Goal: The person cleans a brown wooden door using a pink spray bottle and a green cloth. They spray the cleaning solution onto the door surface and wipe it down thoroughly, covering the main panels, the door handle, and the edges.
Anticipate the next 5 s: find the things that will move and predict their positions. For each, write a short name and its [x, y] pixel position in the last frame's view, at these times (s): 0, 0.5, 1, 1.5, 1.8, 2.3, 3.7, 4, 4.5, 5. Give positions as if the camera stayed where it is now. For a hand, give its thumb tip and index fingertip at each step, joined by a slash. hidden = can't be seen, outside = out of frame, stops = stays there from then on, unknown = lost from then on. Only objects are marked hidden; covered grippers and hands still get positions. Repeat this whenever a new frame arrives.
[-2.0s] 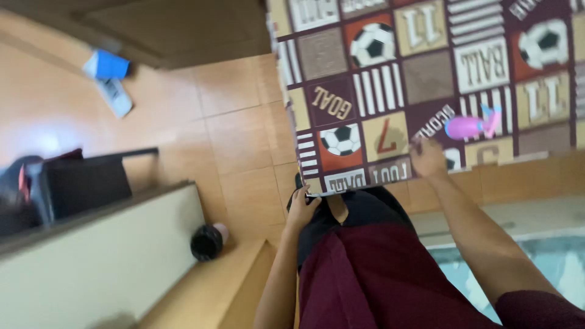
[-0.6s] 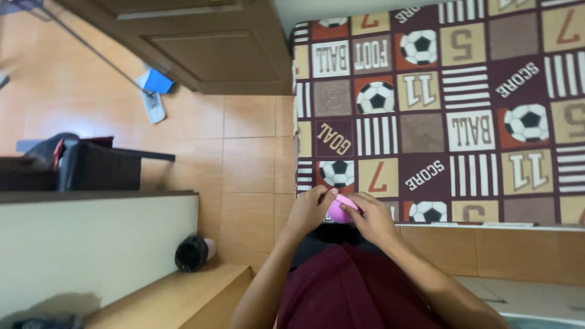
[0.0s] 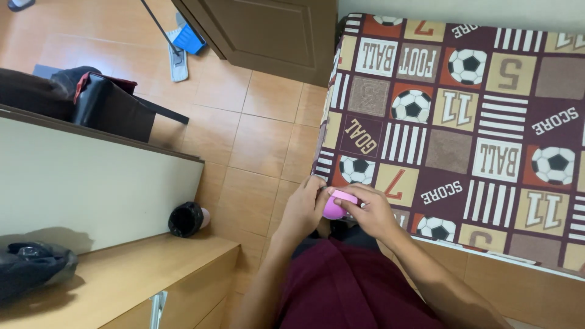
pink spray bottle: [337, 205] [272, 183] [195, 127] [238, 90] [249, 34] outside outside outside outside outside
left hand: [330, 190]/[323, 187] [256, 165]/[266, 154] [203, 142]/[178, 94] [233, 102]/[233, 48] [249, 25]/outside outside outside outside outside outside
right hand: [337, 202]/[335, 192] [260, 172]/[262, 163] [162, 111]/[172, 105] [222, 47]/[232, 55] outside outside outside outside outside outside

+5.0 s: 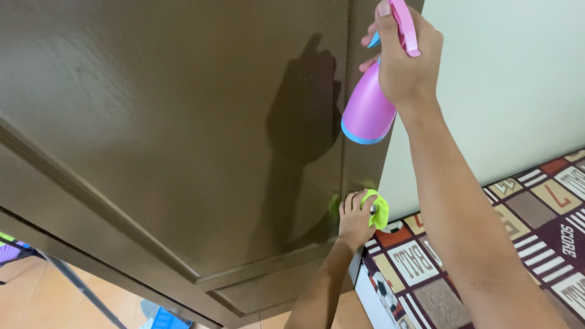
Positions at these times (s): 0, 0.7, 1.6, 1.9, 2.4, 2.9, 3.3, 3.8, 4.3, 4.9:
pink spray bottle: [374, 96] [372, 31] [400, 218] [462, 295] outside outside stops
green cloth: [378, 207] [378, 207] [374, 201] [384, 209] [372, 238] [393, 306] outside [328, 280] [318, 228] [341, 207]
left hand: [373, 226]/[376, 197] [370, 223]/[372, 191] [373, 221]/[364, 194] [375, 222]/[360, 201] [362, 268]/[354, 250] [397, 304]/[395, 298] [332, 313]/outside [304, 277]/[301, 281] [270, 281]/[270, 280] [253, 199]/[255, 186]
right hand: [383, 5]/[369, 17] outside [411, 181]/[404, 175] [457, 274]/[471, 272] outside [411, 303]/[397, 309] [352, 312]/[354, 317] [339, 269]/[341, 264] [329, 215]/[336, 224] [330, 207]/[340, 207]

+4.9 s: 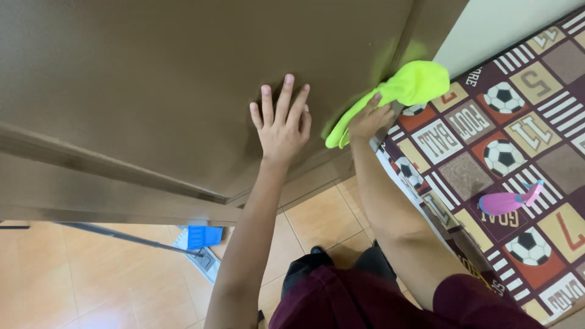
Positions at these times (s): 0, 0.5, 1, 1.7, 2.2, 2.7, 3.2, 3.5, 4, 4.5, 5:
green cloth: [395, 93] [427, 13] [405, 62] [362, 66] outside outside outside [407, 95] [415, 151] [457, 155] [462, 142]
left hand: [300, 104]/[302, 86] [306, 104]/[308, 85] [305, 105]/[306, 85] [310, 108]/[305, 95] [421, 1]/outside outside outside [407, 59]/[402, 25] [403, 161]/[406, 158] [446, 152]/[420, 125] [410, 144]/[389, 121]
right hand: [377, 95]/[386, 94] [415, 10]/outside [390, 62]/[398, 51] [355, 53]/[369, 18] [388, 26]/outside outside outside [423, 83]/[416, 66] [426, 150]/[431, 130] [492, 140]/[501, 100] [521, 109]/[536, 73]

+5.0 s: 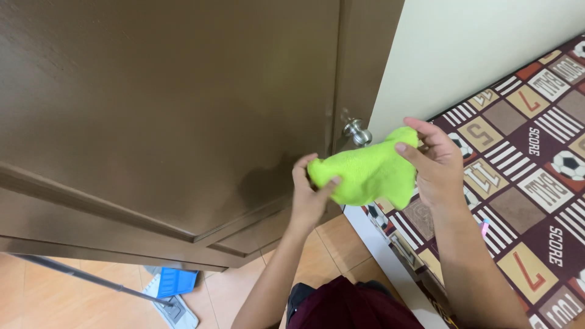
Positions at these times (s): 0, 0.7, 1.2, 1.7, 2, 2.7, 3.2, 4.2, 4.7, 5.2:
green cloth: [367, 174] [348, 184] [355, 69] outside outside outside outside outside [334, 148] outside
left hand: [330, 175]/[315, 157] [363, 156]/[361, 152] [327, 47]/[326, 17] [309, 76]/[301, 54] [304, 70]/[299, 53] [300, 51]/[288, 19] [289, 149]/[286, 124] [319, 175]/[318, 154] [292, 173]/[292, 149] [312, 182]/[316, 163]
right hand: [401, 147]/[408, 121] [381, 169]/[406, 150] [333, 77]/[368, 54] outside outside outside outside outside [307, 151]/[324, 125] outside

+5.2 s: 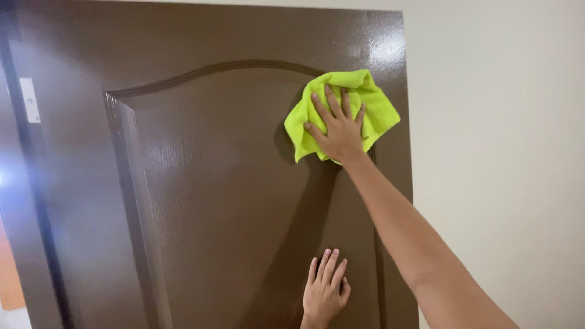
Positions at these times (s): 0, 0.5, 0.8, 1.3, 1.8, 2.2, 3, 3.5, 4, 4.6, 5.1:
pink spray bottle: outside outside outside outside outside outside outside [333, 202] [301, 185] [293, 218] [318, 298]
green cloth: [340, 114] [394, 153] [430, 91] [396, 288] outside outside outside outside [316, 324] [230, 273] [253, 303]
left hand: [343, 279]/[343, 259] [348, 270]/[347, 248] [362, 269]/[363, 248] [378, 276]/[362, 253] outside outside outside [304, 324]/[301, 313] [297, 312]/[293, 298] [225, 223]/[211, 212] [257, 230]/[263, 225]
right hand: [311, 121]/[321, 92] [368, 155]/[385, 129] [407, 100]/[431, 71] [414, 279]/[399, 271] outside outside outside/[407, 315] [326, 168]/[322, 143] [280, 148]/[277, 141] [263, 195]/[258, 181] [288, 271]/[272, 249]

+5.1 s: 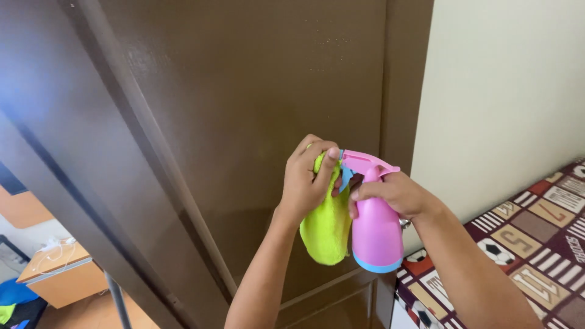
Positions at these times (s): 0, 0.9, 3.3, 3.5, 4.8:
green cloth: [325, 215] [323, 214] [395, 252] [375, 231] [329, 29]
left hand: [338, 152]/[340, 151] [328, 147]/[333, 158] [400, 229]/[389, 211] [408, 205]/[400, 189] [309, 137]/[303, 124]

